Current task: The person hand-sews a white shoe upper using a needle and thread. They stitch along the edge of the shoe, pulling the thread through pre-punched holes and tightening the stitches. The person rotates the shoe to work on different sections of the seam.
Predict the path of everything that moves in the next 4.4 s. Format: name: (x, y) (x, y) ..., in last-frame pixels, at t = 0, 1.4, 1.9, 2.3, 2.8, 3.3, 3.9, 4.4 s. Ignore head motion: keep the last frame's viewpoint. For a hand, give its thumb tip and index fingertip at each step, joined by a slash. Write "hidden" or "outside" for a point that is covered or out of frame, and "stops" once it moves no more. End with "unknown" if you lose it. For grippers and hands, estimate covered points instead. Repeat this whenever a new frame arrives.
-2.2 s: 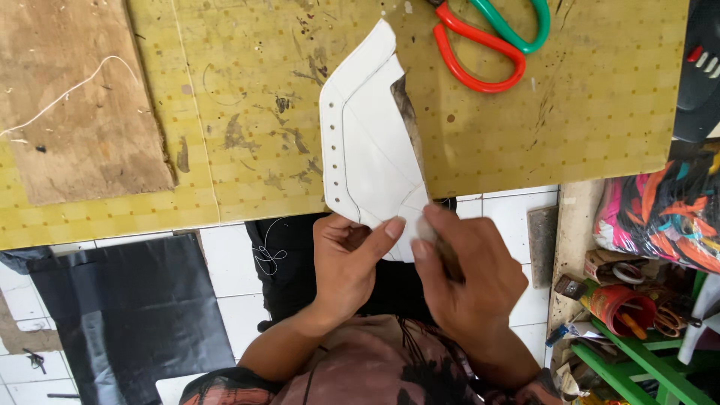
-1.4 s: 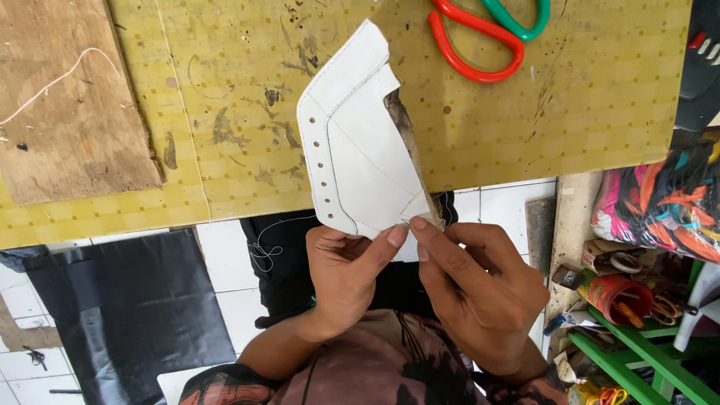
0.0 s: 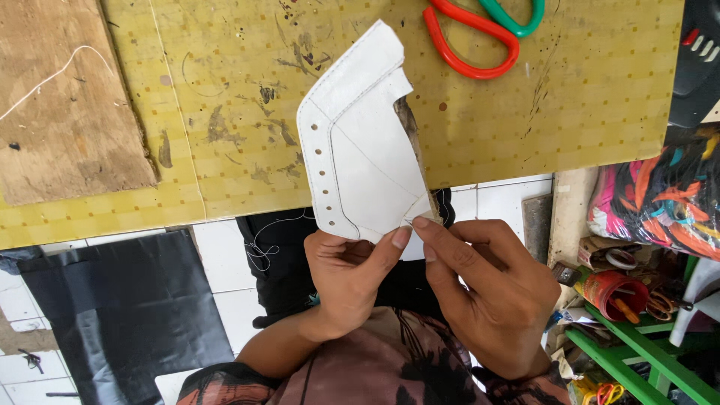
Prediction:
white shoe upper: (362, 149) (455, 179) (405, 165) (423, 161) (401, 173) (408, 175) (417, 168) (418, 167)
needle with white thread: (411, 223) (427, 233) (431, 229) (441, 220) (429, 223) (437, 224) (442, 220) (448, 228)
left hand: (405, 234)/(397, 219) (420, 233)/(400, 262) (400, 234)/(406, 211) (362, 207)/(378, 197) (389, 223)/(396, 203) (312, 184)/(275, 176) (322, 153)/(251, 92) (392, 230)/(417, 219)
right hand: (433, 243)/(424, 225) (448, 236)/(433, 231) (446, 248)/(441, 235) (457, 243)/(454, 230) (441, 236)/(438, 234) (445, 237)/(443, 237) (450, 234)/(449, 230) (458, 240)/(455, 239)

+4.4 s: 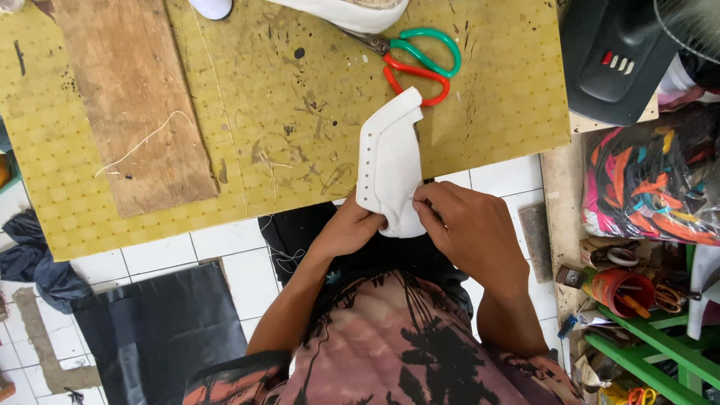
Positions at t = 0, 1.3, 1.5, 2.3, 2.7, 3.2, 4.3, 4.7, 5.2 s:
white shoe upper: (391, 165) (395, 171) (390, 175) (376, 168) (344, 189) (274, 216) (267, 208) (281, 198) (293, 192)
needle with white thread: (411, 199) (408, 205) (403, 208) (404, 226) (393, 225) (328, 275) (305, 184) (314, 166) (465, 135)
left hand: (382, 219)/(399, 207) (379, 220)/(386, 235) (378, 224)/(385, 238) (395, 218)/(397, 216) (384, 230)/(372, 198) (312, 243)/(294, 237) (306, 254)/(318, 258) (294, 237)/(299, 210) (296, 219)/(308, 227)
right hand: (418, 206)/(417, 206) (416, 211)/(422, 220) (417, 212)/(417, 223) (416, 238)/(409, 248) (400, 233)/(395, 236) (334, 297)/(322, 278) (317, 199)/(319, 204) (329, 173)/(322, 166) (569, 79)/(565, 66)

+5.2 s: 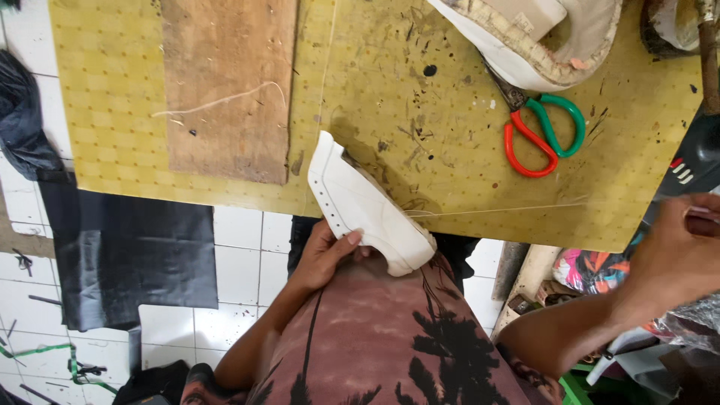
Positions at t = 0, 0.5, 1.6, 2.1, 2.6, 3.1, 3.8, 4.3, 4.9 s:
white shoe upper: (364, 208) (372, 207) (359, 213) (363, 221) (359, 226) (358, 226) (368, 224) (363, 203) (363, 204)
needle with white thread: (540, 207) (396, 192) (415, 194) (417, 194) (414, 194) (414, 193) (418, 205) (457, 222) (403, 231)
left hand: (361, 239)/(367, 248) (375, 252)/(380, 237) (372, 241)/(369, 239) (378, 250)/(373, 252) (368, 250)/(365, 241) (379, 252)/(378, 231) (391, 278)/(393, 236) (386, 253)/(389, 244) (391, 254)/(392, 257)
right hand: (673, 216)/(677, 202) (400, 245)/(411, 210) (399, 232)/(394, 233) (406, 234)/(399, 232) (406, 254)/(413, 253) (405, 255)/(411, 254) (410, 247)/(412, 248) (483, 246)/(457, 219) (425, 265)/(409, 241)

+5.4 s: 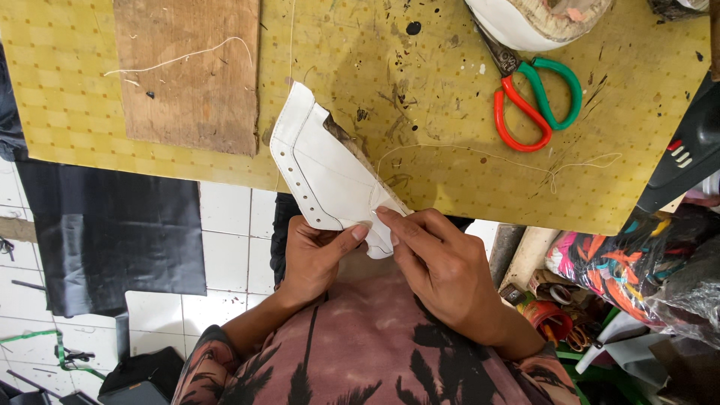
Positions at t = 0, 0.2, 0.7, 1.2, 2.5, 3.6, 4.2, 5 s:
white shoe upper: (331, 174) (331, 173) (330, 176) (334, 177) (350, 186) (350, 183) (355, 180) (345, 173)
needle with white thread: (375, 208) (375, 208) (376, 209) (380, 210) (389, 215) (386, 210) (398, 206) (384, 190)
left hand: (365, 233)/(366, 230) (365, 233)/(365, 229) (368, 235)/(367, 236) (372, 237)/(369, 232) (386, 239)/(360, 275) (371, 237)/(362, 262) (332, 200)/(342, 199) (384, 221)/(382, 226)
right hand: (398, 238)/(381, 215) (400, 240)/(380, 214) (403, 239)/(383, 215) (408, 241)/(386, 215) (414, 242)/(394, 223) (406, 225)/(393, 230) (414, 219)/(411, 219) (398, 210)/(403, 221)

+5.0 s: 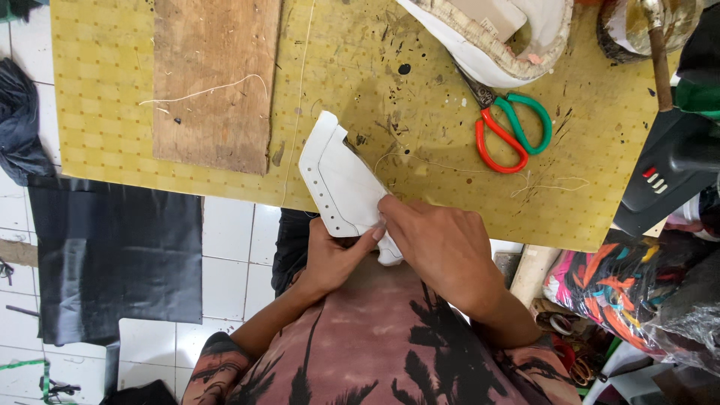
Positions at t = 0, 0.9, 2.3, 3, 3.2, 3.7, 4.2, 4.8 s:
white shoe upper: (345, 188) (342, 182) (354, 177) (353, 171) (357, 167) (347, 170) (332, 188) (324, 227)
needle with white thread: (380, 202) (389, 207) (451, 174) (350, 208) (344, 216) (391, 166) (378, 184) (381, 205)
left hand: (381, 232)/(378, 237) (365, 225)/(364, 231) (358, 216)/(353, 234) (354, 214)/(356, 224) (325, 214)/(335, 242) (358, 231)/(365, 222) (353, 237)/(354, 216) (346, 252)/(343, 222)
right hand: (392, 220)/(397, 230) (392, 216)/(391, 205) (504, 169)/(502, 162) (380, 227)/(388, 171) (386, 220)/(384, 175) (388, 214)/(384, 179) (376, 215)/(374, 211) (382, 264)/(380, 266)

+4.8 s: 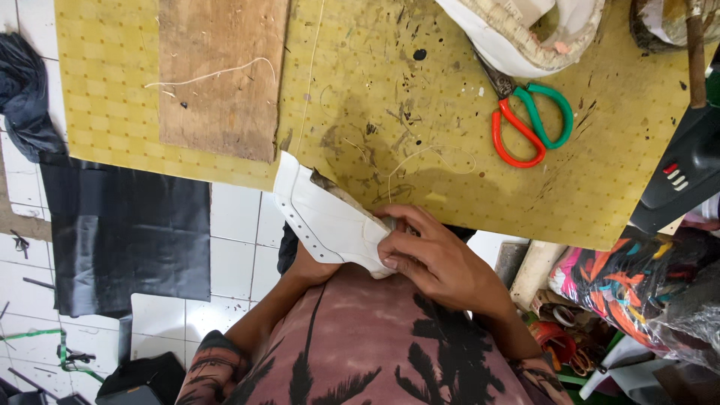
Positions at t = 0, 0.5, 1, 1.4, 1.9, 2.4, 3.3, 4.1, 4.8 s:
white shoe upper: (331, 219) (330, 216) (334, 211) (344, 191) (345, 172) stops
needle with white thread: (389, 197) (388, 194) (389, 195) (394, 231) (422, 163) (374, 210) (371, 211) (370, 215) (369, 217)
left hand: (351, 244)/(349, 213) (353, 246)/(351, 217) (356, 246)/(354, 219) (365, 259)/(367, 229) (360, 245)/(358, 234) (364, 237)/(351, 247) (363, 239)/(333, 256) (368, 237)/(321, 261) (365, 231)/(316, 260)
right hand: (388, 262)/(386, 263) (386, 259)/(382, 261) (387, 254)/(383, 257) (390, 246)/(385, 247) (456, 211)/(440, 183) (391, 234)/(378, 216) (392, 232)/(376, 217) (391, 237)/(373, 222) (391, 238)/(370, 223)

